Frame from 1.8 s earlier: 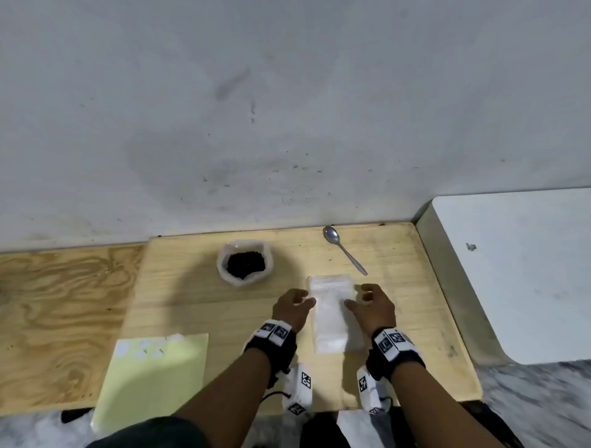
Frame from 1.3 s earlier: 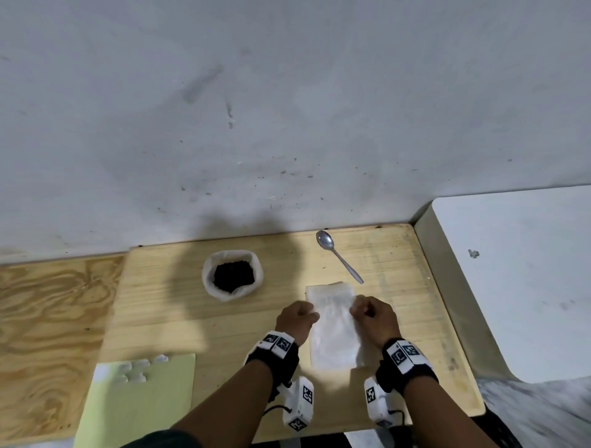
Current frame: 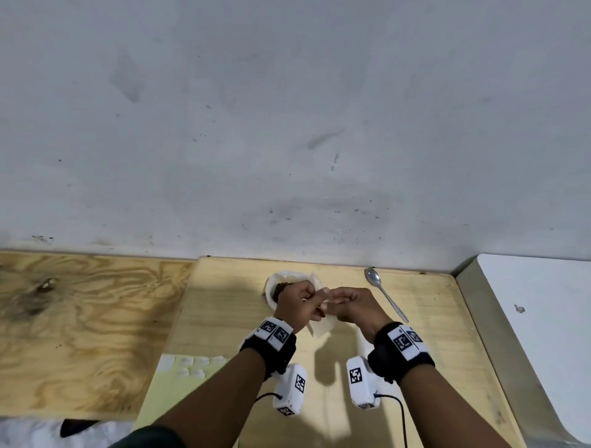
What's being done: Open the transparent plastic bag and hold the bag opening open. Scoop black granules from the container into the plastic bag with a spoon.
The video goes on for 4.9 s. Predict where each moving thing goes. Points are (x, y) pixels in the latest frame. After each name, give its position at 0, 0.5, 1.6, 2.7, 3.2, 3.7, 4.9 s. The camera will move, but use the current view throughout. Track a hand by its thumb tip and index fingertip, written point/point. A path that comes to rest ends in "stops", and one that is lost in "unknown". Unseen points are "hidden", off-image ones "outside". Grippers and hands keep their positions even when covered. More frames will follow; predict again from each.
transparent plastic zip bag: (319, 321) (334, 314) (336, 314) (336, 299) (273, 306) (273, 313) (271, 305)
metal spoon: (384, 293) (384, 293) (384, 293) (381, 287) (339, 280) (314, 290) (309, 283)
left hand: (326, 292)/(313, 302) (327, 296)/(324, 307) (346, 333)/(334, 291) (348, 309)/(333, 277) (286, 318)/(268, 291) (283, 317)/(270, 293) (281, 319)/(270, 285)
right hand: (321, 310)/(323, 301) (342, 303)/(341, 303) (353, 312)/(346, 307) (400, 298)/(398, 304) (351, 278)/(357, 281) (321, 288)/(330, 294) (312, 281)/(326, 284)

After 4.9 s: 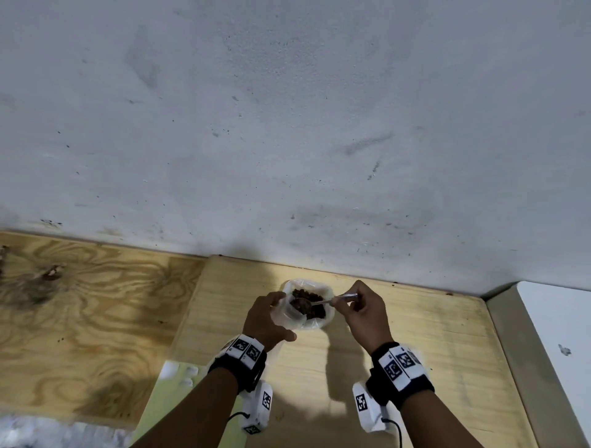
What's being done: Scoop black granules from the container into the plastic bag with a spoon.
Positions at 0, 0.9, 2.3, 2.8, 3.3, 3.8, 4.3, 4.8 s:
transparent plastic zip bag: (284, 320) (281, 315) (280, 313) (280, 311) (285, 320) (288, 321) (291, 313) (309, 327)
metal spoon: (328, 300) (323, 306) (328, 302) (324, 308) (338, 312) (337, 305) (319, 316) (319, 316)
left hand: (294, 338)/(285, 297) (291, 331)/(279, 293) (288, 329)/(277, 292) (288, 329)/(277, 292) (293, 340)/(282, 300) (295, 340)/(284, 301) (307, 332)/(287, 288) (297, 302)/(296, 306)
right hand: (333, 301)/(349, 306) (328, 307)/(339, 313) (336, 306)/(347, 313) (331, 312)/(344, 316) (350, 315)/(364, 320) (349, 308)/(363, 318) (338, 305)/(344, 298) (330, 304)/(334, 293)

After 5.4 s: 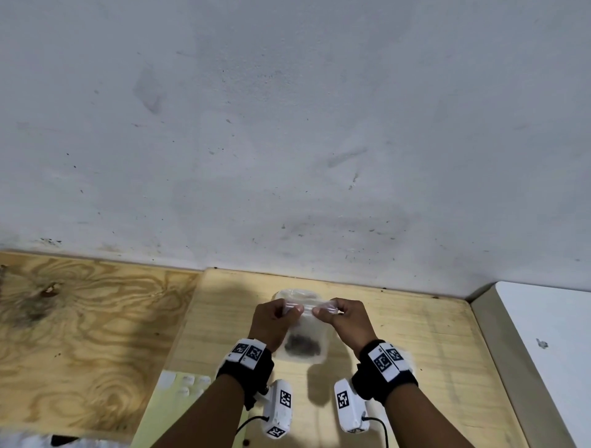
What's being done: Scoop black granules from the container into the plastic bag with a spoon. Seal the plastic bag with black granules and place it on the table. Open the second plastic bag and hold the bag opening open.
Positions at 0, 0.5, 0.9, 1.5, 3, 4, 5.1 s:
transparent plastic zip bag: (304, 333) (305, 335) (303, 382) (304, 401) hidden (302, 409) (302, 409)
transparent plastic zip bag: (406, 358) (406, 358) (406, 358) (406, 358) (355, 368) (304, 359) (307, 347)
left hand: (299, 306)/(294, 320) (288, 301)/(290, 310) (285, 373)/(290, 356) (296, 370)/(288, 358) (338, 345)/(352, 346) (304, 329)/(306, 349) (312, 372)/(307, 325)
right hand: (313, 310)/(322, 316) (317, 319)/(327, 317) (320, 374)/(314, 357) (323, 387)/(329, 372) (371, 362)/(367, 347) (314, 340)/(313, 341) (325, 335)/(307, 328)

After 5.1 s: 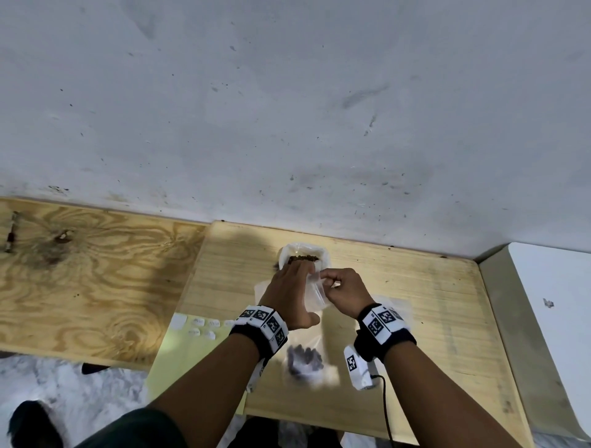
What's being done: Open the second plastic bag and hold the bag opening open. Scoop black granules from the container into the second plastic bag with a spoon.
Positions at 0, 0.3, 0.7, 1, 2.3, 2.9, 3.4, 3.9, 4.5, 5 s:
transparent plastic zip bag: (313, 295) (308, 291) (286, 278) (285, 269) (285, 270) stops
metal spoon: (316, 272) (316, 272) (316, 272) (321, 268) (338, 257) (336, 252) (325, 271) (338, 259) (332, 254) (326, 263)
left hand: (316, 318)/(313, 275) (316, 311)/(310, 274) (300, 285)/(283, 264) (299, 274)/(282, 259) (296, 286)/(281, 260) (301, 288)/(285, 262) stops
right hand: (330, 286)/(313, 279) (327, 288)/(313, 281) (330, 271)/(342, 264) (327, 271)/(332, 276) (352, 262)/(356, 264) (347, 251)/(354, 256) (335, 271)/(342, 275) (349, 261)/(354, 263) (343, 251)/(353, 259) (334, 265)/(342, 271)

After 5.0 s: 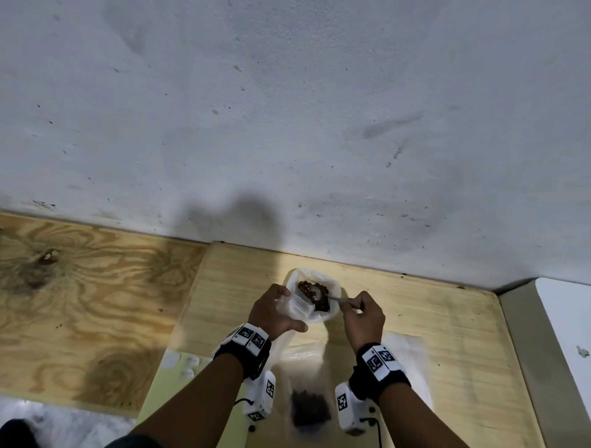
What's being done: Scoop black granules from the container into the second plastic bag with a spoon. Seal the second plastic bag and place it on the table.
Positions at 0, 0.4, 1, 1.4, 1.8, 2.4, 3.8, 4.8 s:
transparent plastic zip bag: (294, 311) (294, 310) (297, 316) (295, 314) (295, 315) (309, 339) (315, 348) (319, 411)
metal spoon: (335, 298) (330, 302) (344, 291) (349, 289) (332, 310) hidden hidden (329, 309)
left hand: (307, 328)/(290, 297) (307, 329)/(290, 298) (312, 332)/(294, 299) (309, 328)/(288, 296) (313, 324)/(288, 293) (297, 295)/(289, 283) (291, 323)/(286, 300) (322, 352)/(318, 349)
right hand: (344, 302)/(353, 311) (336, 309)/(350, 314) (353, 290)/(366, 297) (371, 292)/(376, 297) (345, 312)/(354, 313) (333, 297)/(338, 284) (336, 341)/(331, 320) (372, 378)/(377, 368)

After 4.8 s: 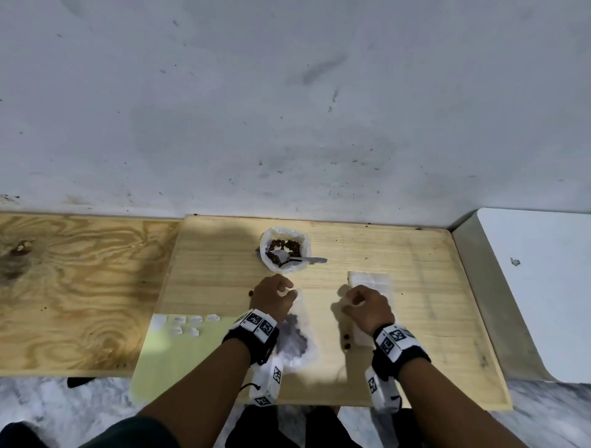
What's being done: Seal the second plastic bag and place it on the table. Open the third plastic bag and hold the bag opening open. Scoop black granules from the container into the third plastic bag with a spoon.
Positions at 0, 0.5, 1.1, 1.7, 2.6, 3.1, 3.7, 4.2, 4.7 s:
transparent plastic zip bag: (371, 296) (384, 303) (382, 291) (285, 273) (281, 270) (281, 262) (275, 258) (263, 248) (264, 248)
metal spoon: (300, 259) (300, 259) (300, 259) hidden hidden hidden hidden (305, 256) (306, 239)
left hand: (295, 292)/(291, 289) (362, 300)/(357, 295) (358, 287)/(359, 278) (277, 260)/(279, 256) (280, 260)/(276, 276) (299, 294)/(279, 256) (287, 282)/(274, 257) (275, 266)/(261, 247) (277, 276)/(268, 248)
right hand: (342, 307)/(345, 298) (378, 307)/(394, 294) (390, 297)/(398, 293) (305, 273)/(303, 261) (303, 258)/(302, 260) (304, 260)/(304, 254) (303, 260)/(295, 256) (309, 258)/(314, 261) (314, 243)/(322, 249)

